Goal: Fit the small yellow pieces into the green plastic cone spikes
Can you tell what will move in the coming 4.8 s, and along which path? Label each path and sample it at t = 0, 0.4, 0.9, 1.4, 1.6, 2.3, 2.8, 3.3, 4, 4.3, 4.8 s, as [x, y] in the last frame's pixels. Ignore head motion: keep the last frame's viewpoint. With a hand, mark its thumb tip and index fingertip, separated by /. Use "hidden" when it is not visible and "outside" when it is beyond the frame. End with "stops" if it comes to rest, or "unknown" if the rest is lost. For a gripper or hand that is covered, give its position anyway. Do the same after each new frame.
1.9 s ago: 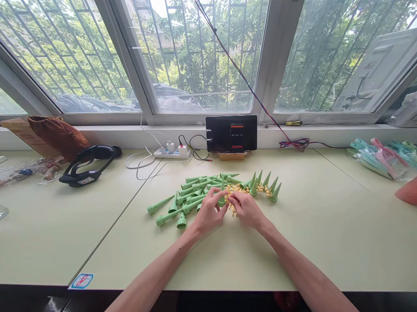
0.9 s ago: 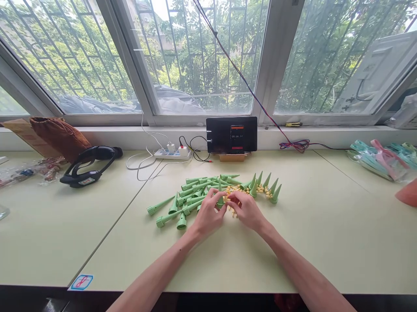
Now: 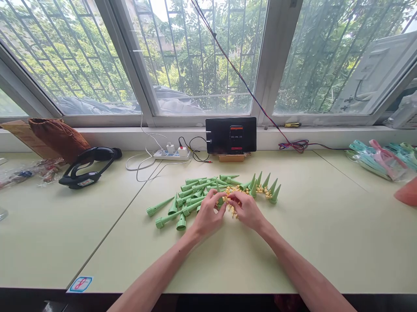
right hand: [230, 200]/[227, 202] [231, 199]/[230, 206] [230, 198]/[237, 209] [229, 200]/[228, 203] [230, 201]/[229, 204] [230, 198]/[238, 209] [229, 199]/[232, 208] [230, 200]/[232, 209] [231, 201]/[236, 210] stops

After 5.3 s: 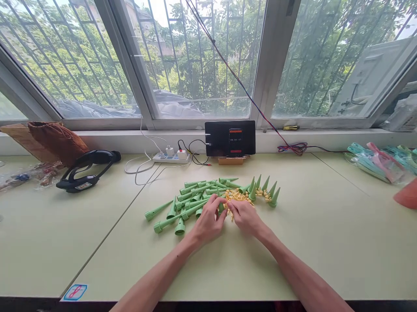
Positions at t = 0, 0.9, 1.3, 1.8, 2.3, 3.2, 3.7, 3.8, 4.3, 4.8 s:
green plastic cone spike: [221, 205] [222, 206] [222, 206] [222, 205] [222, 205] [228, 210] [258, 206] [263, 206] [269, 206] [269, 204]
left hand: [225, 210]/[229, 206] [227, 210]/[230, 203] [228, 211]/[231, 203] [227, 211]/[231, 203] [228, 211]/[233, 202] [234, 217]/[229, 191] [231, 209]/[229, 194] [231, 210]/[229, 194] [231, 209]/[230, 197] [231, 210]/[231, 202]
right hand: [229, 203]/[236, 215] [231, 202]/[233, 213] [231, 202]/[232, 213] [230, 201]/[233, 214] [230, 200]/[237, 214] [228, 202]/[234, 209] [257, 196]/[265, 202] [262, 197]/[268, 203] [272, 200]/[269, 204] [272, 198]/[267, 200]

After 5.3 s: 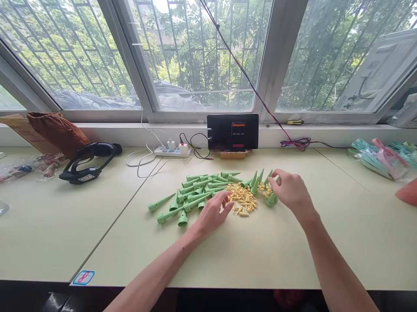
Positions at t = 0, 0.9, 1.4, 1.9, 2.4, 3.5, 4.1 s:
green plastic cone spike: hidden hidden hidden [219, 190] [219, 191] [222, 197] [223, 191]
left hand: [232, 203]/[232, 196] [228, 201]/[231, 199] [222, 195]/[224, 195] [214, 193]/[215, 193] [210, 192]/[215, 196] [214, 189]/[211, 191] [222, 189]/[222, 193]
right hand: [272, 180]/[271, 181] [242, 186]/[238, 188] [235, 196]/[230, 194] [233, 197]/[229, 197] [232, 198]/[229, 200] [223, 205]/[221, 195] [229, 196]/[224, 186]

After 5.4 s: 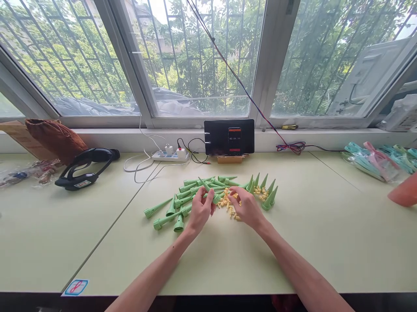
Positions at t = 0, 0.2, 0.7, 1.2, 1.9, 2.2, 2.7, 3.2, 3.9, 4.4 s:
small yellow plastic piece: hidden hidden hidden hidden hidden hidden hidden [220, 204] [226, 192] [224, 195]
left hand: [214, 190]/[211, 197] [214, 190]/[213, 197] [216, 190]/[210, 201] [216, 190]/[212, 199] [210, 188]/[212, 194] [211, 189]/[213, 195] [213, 190]/[213, 197] [213, 190]/[214, 197] [221, 194]/[220, 199] [223, 195]/[220, 201]
right hand: [231, 196]/[228, 191] [233, 198]/[231, 194] [233, 204]/[228, 203] [233, 200]/[228, 199] [224, 207]/[219, 206] [223, 206]/[220, 209] [222, 212]/[218, 213] [223, 208]/[222, 210] [230, 195]/[227, 194] [228, 196]/[227, 200]

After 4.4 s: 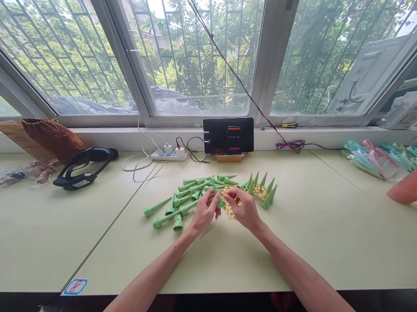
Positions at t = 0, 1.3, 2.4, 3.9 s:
left hand: [222, 194]/[219, 200] [223, 198]/[222, 197] [225, 202]/[225, 199] [226, 201]/[219, 204]

